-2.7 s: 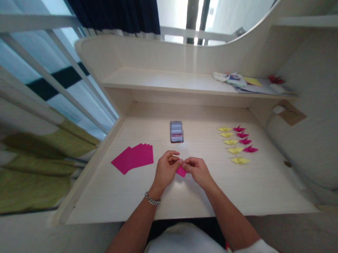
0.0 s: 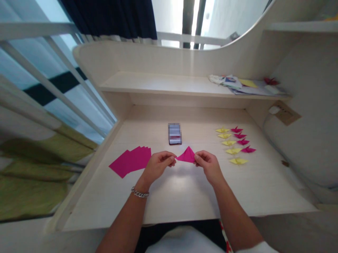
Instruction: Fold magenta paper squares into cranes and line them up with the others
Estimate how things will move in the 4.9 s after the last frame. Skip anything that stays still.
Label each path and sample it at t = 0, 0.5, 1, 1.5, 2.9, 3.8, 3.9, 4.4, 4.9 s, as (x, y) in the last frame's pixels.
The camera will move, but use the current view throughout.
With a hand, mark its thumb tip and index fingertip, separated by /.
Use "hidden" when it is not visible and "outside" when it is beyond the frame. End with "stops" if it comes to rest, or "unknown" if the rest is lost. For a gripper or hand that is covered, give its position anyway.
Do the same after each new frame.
folded magenta paper: (187, 156) (184, 156) (181, 157) (183, 162) (181, 168) (181, 168) (181, 168) (181, 169) (181, 172)
left hand: (175, 158)/(177, 159) (184, 163)/(185, 156) (182, 160)/(181, 158) (184, 163)/(180, 157) (181, 167)/(182, 166) (181, 167)/(181, 165) (182, 167)/(182, 165) (182, 168)/(183, 167) (183, 170)/(184, 167)
right hand: (195, 156)/(194, 158) (190, 158)/(189, 159) (186, 161)/(185, 163) (185, 160)/(184, 161) (186, 163)/(184, 160) (187, 162)/(185, 158) (187, 163)/(185, 159) (185, 161)/(184, 161) (183, 166)/(183, 167)

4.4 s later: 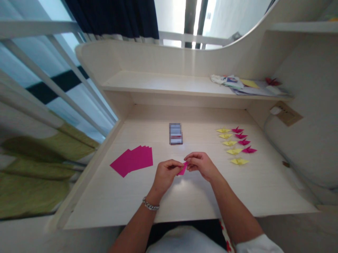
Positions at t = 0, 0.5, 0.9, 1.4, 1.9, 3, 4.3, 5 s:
right hand: (187, 161)/(185, 161) (184, 165)/(184, 166) (185, 165)/(183, 166) (183, 167)/(183, 167) (183, 167)/(183, 167) (184, 165)/(184, 161) (184, 164)/(184, 167) (194, 162)/(192, 164)

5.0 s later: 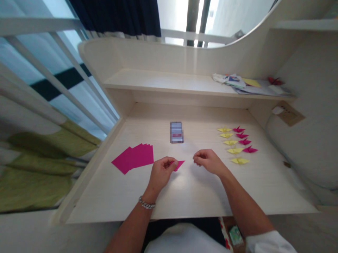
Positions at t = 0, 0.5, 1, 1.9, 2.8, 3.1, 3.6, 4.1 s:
folded magenta paper: (178, 165) (180, 172) (191, 160) (183, 166) (181, 171) (187, 162) (182, 165) (179, 160)
left hand: (178, 163)/(178, 164) (181, 166)/(183, 169) (175, 172)/(177, 173) (179, 166)/(180, 167) (180, 167)/(183, 170) (177, 169)/(179, 170) (181, 167)/(182, 160) (177, 161)/(178, 161)
right hand: (194, 161)/(192, 162) (184, 164)/(183, 167) (195, 154)/(195, 158) (188, 160)/(187, 163) (184, 163)/(185, 166) (189, 155)/(189, 158) (183, 156)/(184, 154) (179, 166)/(181, 162)

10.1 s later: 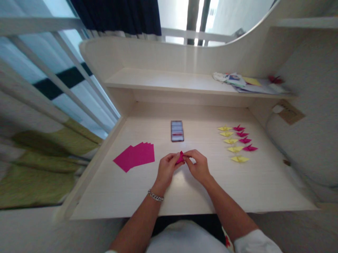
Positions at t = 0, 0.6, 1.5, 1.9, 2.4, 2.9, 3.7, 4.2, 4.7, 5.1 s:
folded magenta paper: (180, 157) (181, 160) (181, 161) (182, 157) (182, 159) (182, 165) (183, 162) (181, 163) stops
left hand: (180, 154)/(182, 156) (182, 155)/(182, 157) (179, 154)/(183, 156) (181, 162)/(180, 152) (182, 163)/(180, 155) (181, 163)/(183, 160) (180, 159)/(183, 157) (182, 159)/(182, 156) stops
right hand: (186, 158)/(182, 156) (186, 157)/(182, 157) (183, 161)/(182, 158) (186, 152)/(186, 150) (186, 153)/(184, 152) (187, 157)/(184, 152) (185, 159)/(184, 159) (184, 158)/(182, 158) (184, 162)/(184, 162) (184, 159)/(182, 162)

